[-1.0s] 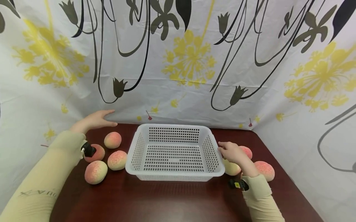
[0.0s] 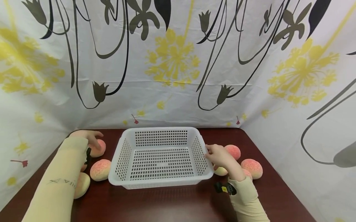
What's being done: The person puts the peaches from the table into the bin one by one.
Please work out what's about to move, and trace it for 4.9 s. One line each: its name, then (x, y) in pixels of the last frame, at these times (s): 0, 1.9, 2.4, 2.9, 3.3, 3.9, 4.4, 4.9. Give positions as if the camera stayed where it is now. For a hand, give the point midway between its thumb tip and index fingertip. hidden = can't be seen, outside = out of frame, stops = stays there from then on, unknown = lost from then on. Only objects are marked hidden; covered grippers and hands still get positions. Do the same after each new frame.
pink and yellow peach: (97, 148) hidden hidden (79, 122) (83, 114) (101, 109) (120, 111) (133, 117)

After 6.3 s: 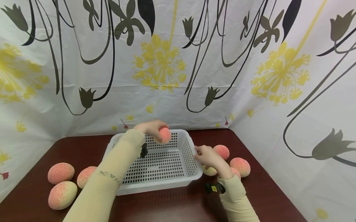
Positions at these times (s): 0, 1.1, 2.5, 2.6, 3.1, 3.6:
pink and yellow peach: (163, 135) (176, 146) stops
left hand: (169, 134) (182, 147) (183, 148) (184, 148) (185, 147) (172, 131)

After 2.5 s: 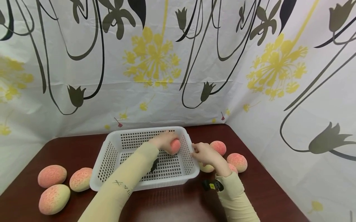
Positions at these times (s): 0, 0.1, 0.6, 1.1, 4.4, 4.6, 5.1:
pink and yellow peach: (52, 176) (52, 176) (52, 176) (52, 176) (47, 168) (45, 162) (47, 146)
left hand: (180, 146) (180, 145) (181, 145) (167, 129) (58, 164) (57, 158) (59, 143)

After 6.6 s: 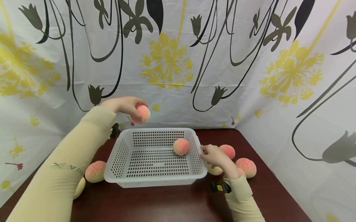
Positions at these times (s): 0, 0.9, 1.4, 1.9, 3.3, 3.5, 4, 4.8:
pink and yellow peach: (141, 114) (164, 137) (165, 142) hidden (165, 147) stops
left hand: (148, 114) (171, 136) (171, 141) unknown

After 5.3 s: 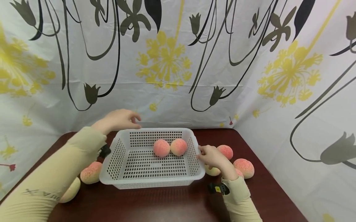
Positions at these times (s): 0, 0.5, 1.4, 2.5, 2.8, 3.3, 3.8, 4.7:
pink and yellow peach: (92, 173) (92, 173) (92, 173) (91, 172) (91, 172) (87, 162) (85, 148) (108, 127)
left hand: (144, 125) (114, 136) (103, 165) (103, 173) (102, 172) (97, 163) (98, 145) (119, 124)

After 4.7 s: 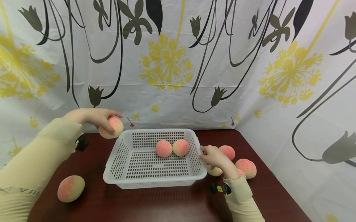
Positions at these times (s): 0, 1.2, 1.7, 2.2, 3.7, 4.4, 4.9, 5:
pink and yellow peach: (111, 128) (142, 135) (145, 142) (147, 145) (147, 147) stops
left hand: (122, 124) (149, 135) (153, 140) (153, 145) (155, 147) (155, 147) (150, 139) (145, 137)

